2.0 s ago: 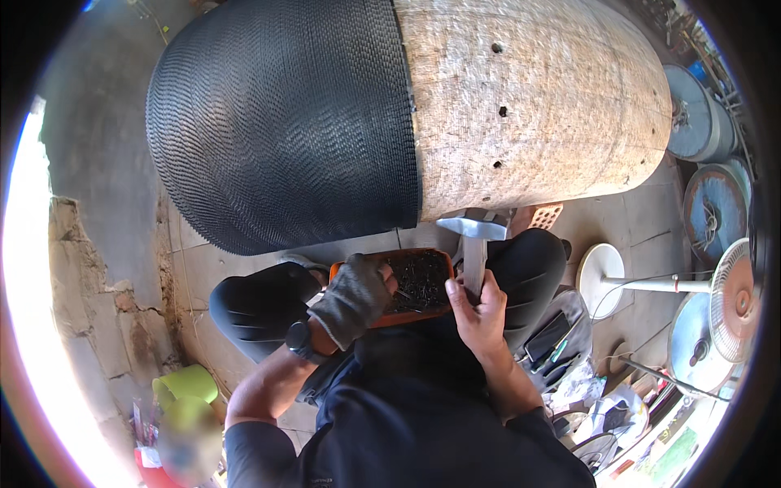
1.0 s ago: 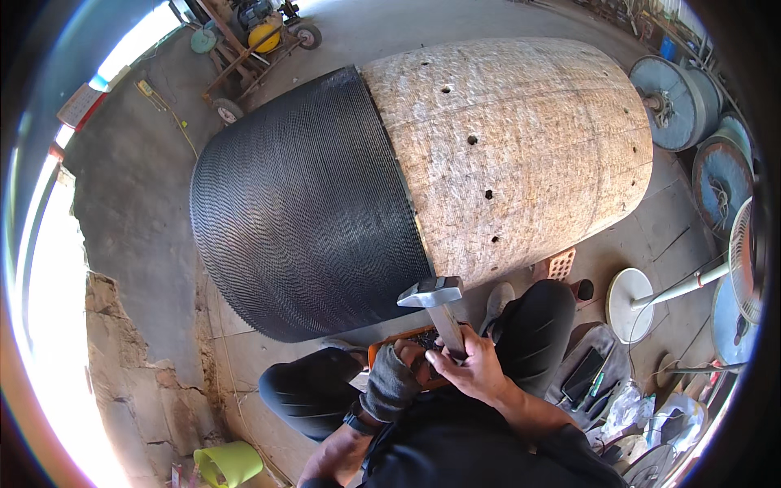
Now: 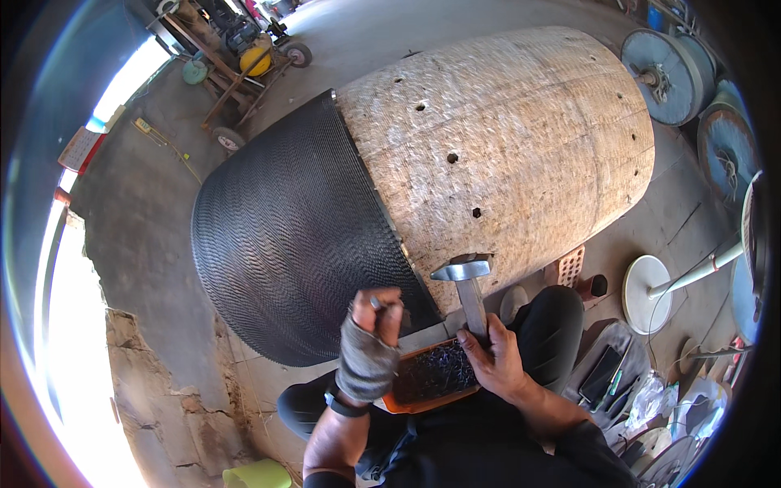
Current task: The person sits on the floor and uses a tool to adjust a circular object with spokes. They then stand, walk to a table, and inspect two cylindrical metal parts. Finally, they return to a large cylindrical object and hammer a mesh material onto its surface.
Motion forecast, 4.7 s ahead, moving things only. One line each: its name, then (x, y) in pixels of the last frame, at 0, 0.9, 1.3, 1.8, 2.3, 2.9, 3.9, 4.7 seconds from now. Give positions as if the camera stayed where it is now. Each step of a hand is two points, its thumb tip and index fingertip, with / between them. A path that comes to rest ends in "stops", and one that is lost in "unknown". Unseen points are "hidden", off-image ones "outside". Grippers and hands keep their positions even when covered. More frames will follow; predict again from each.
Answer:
steel hammer with wooden handle: (467, 287) (471, 282) (496, 248) (550, 311) (527, 283) (534, 274) (608, 330) (506, 298)
small metal nail punch: (376, 304) (401, 231) (412, 245) (423, 248) (425, 246) (428, 247) (434, 243) hidden
left hand: (396, 308)/(395, 299) (407, 240)/(400, 234) (407, 249)/(409, 238) (411, 256)/(414, 243) (414, 254)/(414, 242) (414, 254)/(415, 241) (416, 258)/(418, 245) (412, 379)/(409, 378)
right hand: (461, 335)/(471, 326) (477, 322)/(479, 319) (490, 304)/(502, 279) (502, 317)/(504, 301) (519, 323)/(521, 305) (529, 320)/(530, 304) (509, 319)/(520, 304) (499, 337)/(504, 341)

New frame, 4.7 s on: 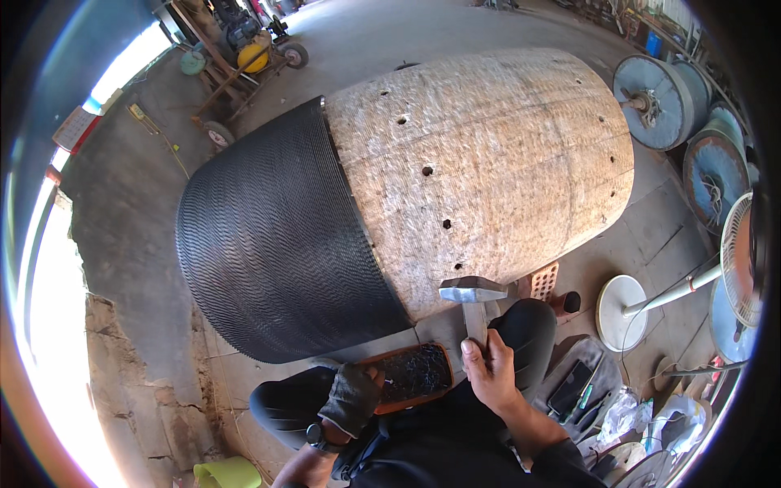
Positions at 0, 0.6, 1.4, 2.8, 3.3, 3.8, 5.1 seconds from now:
steel hammer with wooden handle: (473, 307) (439, 329) (536, 335) (416, 286) (416, 269) (452, 277) (459, 273)
left hand: (380, 382)/(377, 380) (384, 390)/(379, 391) (372, 393)/(370, 384) (367, 264)/(363, 204) (380, 254)/(351, 200) (329, 274)/(302, 252) (334, 276)/(319, 256)
right hand: (465, 344)/(471, 349) (442, 361)/(453, 350) (518, 361)/(522, 353) (421, 311)/(428, 288) (417, 297)/(426, 277) (433, 300)/(440, 286) (428, 293)/(436, 286)

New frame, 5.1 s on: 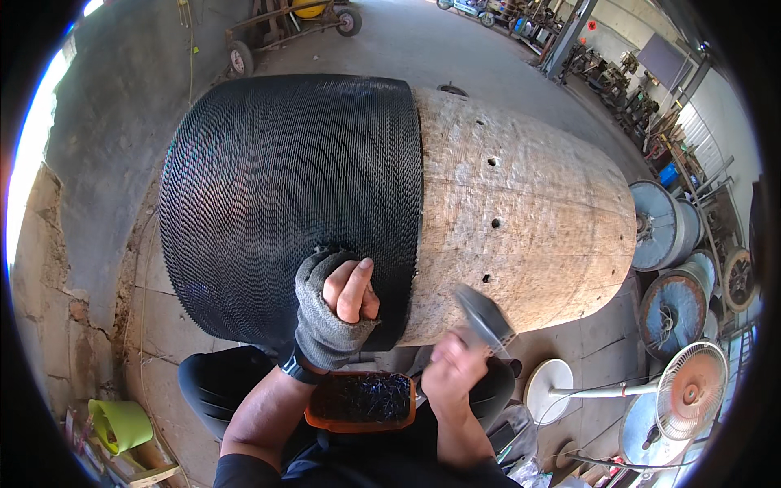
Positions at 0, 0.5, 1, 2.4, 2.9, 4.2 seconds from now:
steel hammer with wooden handle: (478, 327) (511, 348) (503, 468) (587, 404) (597, 386) (629, 380)
green-handled screwdriver: (512, 448) (512, 448) (512, 448) (472, 320) (469, 307) (507, 282)
left hand: (360, 286)/(367, 263) (355, 280)/(365, 258) (339, 314)/(346, 296) (506, 393)/(531, 373) (510, 374)/(533, 352) (570, 334)/(585, 305)
right hand: (444, 336)/(447, 329) (486, 357)/(496, 344) (487, 462)/(488, 469) (540, 407)/(547, 384) (546, 391)/(555, 365) (617, 416)/(602, 399)

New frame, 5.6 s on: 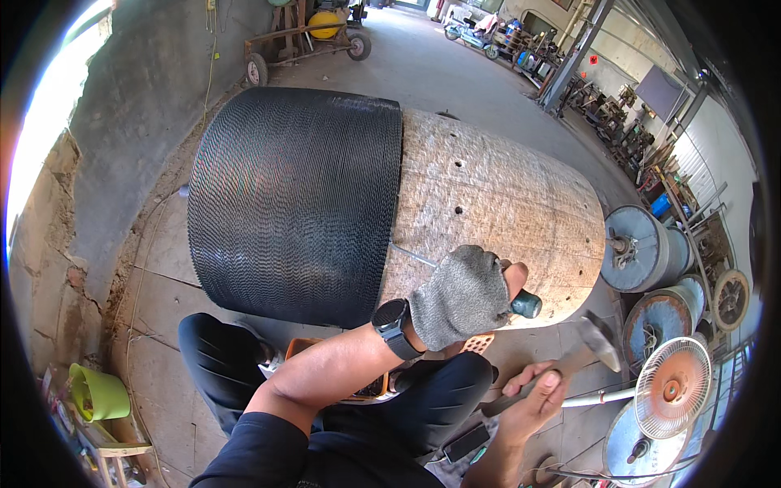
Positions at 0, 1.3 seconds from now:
steel hammer with wooden handle: (576, 357) (545, 326)
left hand: (509, 302)/(516, 273) (515, 284)/(512, 261)

